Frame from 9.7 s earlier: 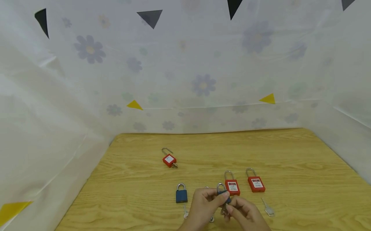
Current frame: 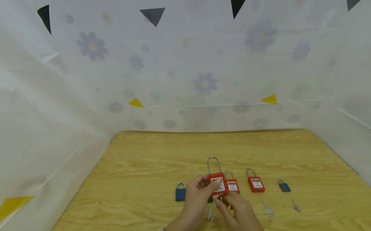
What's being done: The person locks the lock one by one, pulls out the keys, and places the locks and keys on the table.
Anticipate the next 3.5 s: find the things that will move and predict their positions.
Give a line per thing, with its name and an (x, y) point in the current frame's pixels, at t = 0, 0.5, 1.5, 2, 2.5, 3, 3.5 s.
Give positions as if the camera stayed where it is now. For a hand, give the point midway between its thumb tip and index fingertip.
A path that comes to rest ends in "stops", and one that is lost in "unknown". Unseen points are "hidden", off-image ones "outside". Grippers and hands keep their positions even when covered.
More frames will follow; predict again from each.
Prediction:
red padlock with white label: (218, 184) (218, 182) (214, 185) (191, 162) (174, 170) (153, 177) (157, 176)
large silver keys on ring: (221, 200) (219, 200) (218, 202) (197, 205) (177, 208) (159, 210) (157, 206)
left hand: (220, 178) (219, 177) (216, 179) (194, 159) (175, 165) (155, 172) (157, 174)

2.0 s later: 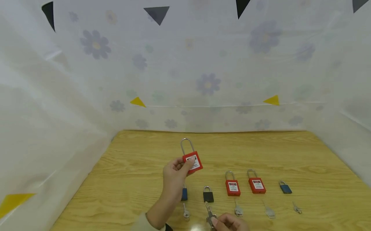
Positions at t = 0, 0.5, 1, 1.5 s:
red padlock with white label: (192, 162) (175, 169) (154, 176) (158, 175)
large silver keys on ring: (197, 205) (178, 207) (159, 209) (157, 205)
left hand: (195, 159) (177, 165) (156, 171) (158, 173)

